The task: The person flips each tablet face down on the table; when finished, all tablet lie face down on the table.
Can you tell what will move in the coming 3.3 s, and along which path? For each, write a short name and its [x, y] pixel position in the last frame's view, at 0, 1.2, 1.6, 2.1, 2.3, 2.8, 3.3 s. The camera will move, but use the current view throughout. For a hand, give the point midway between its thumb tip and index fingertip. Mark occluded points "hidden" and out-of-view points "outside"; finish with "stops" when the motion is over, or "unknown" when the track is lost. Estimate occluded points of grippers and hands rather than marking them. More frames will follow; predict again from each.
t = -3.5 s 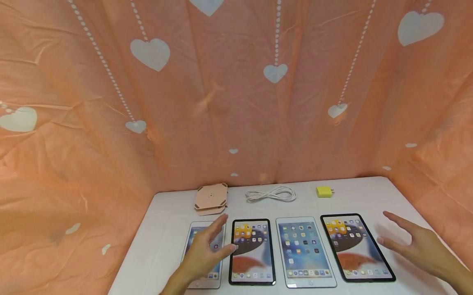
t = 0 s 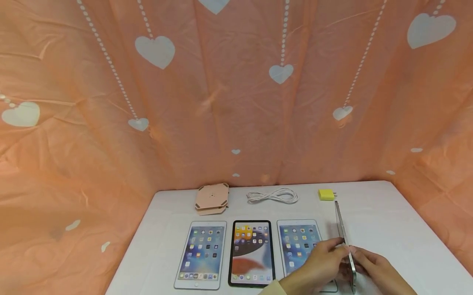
large grey tablet with black bezel: [344, 246] [353, 251] [353, 250] stops
right hand: [348, 248] [360, 254] [361, 251] [364, 253] [364, 254] [366, 253] [342, 246]

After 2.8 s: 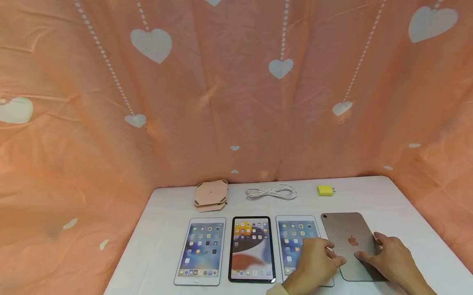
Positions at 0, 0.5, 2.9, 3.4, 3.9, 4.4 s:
gold tablet with white bezel: [304, 249] [304, 249] [297, 244] [292, 244] [295, 245] [298, 246]
left hand: [337, 255] [294, 247] [300, 241] [290, 242] [288, 244] [284, 244]
right hand: [365, 247] [341, 241] unknown

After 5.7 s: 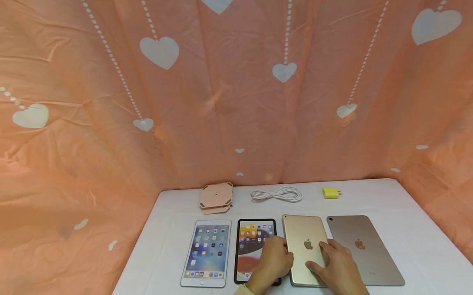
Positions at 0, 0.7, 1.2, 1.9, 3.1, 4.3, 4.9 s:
left hand: [290, 253] [290, 253] [289, 251] [288, 252] [229, 243] [237, 249] [239, 249]
right hand: [311, 255] [315, 254] [316, 255] [315, 254] [289, 247] [277, 247] [282, 246]

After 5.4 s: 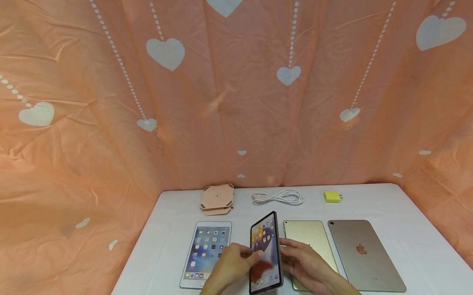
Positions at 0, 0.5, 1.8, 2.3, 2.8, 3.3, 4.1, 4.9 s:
grey tablet with black bezel: [265, 252] [263, 250] [252, 253] [251, 253] [253, 253] [257, 252] stops
left hand: [258, 256] [263, 249] [236, 246] [231, 246] [232, 247] [235, 246] [237, 249] [240, 251]
right hand: [273, 245] [261, 251] [255, 260] [254, 262] [256, 264] [259, 263] stops

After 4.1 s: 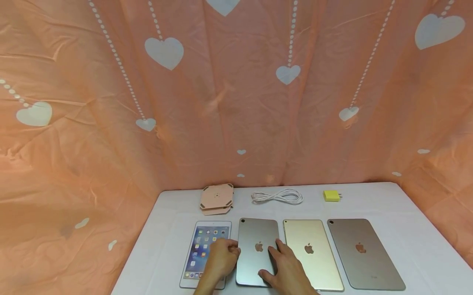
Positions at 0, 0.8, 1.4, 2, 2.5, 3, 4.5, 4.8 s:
left hand: [236, 248] [240, 250] [240, 251] [240, 251] [239, 252] [204, 248] [194, 253] [203, 252]
right hand: [261, 263] [261, 263] [262, 263] [262, 263] [262, 260] [247, 249] [224, 254] [220, 248]

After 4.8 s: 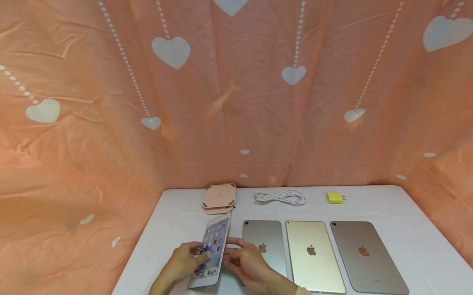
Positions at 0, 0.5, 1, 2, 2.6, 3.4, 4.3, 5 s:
left hand: [205, 251] [213, 244] [205, 244] [193, 247] [193, 252] [193, 252] [193, 254] [189, 248]
right hand: [222, 247] [215, 247] [210, 252] [212, 263] [214, 264] [215, 267] [215, 267] [228, 254]

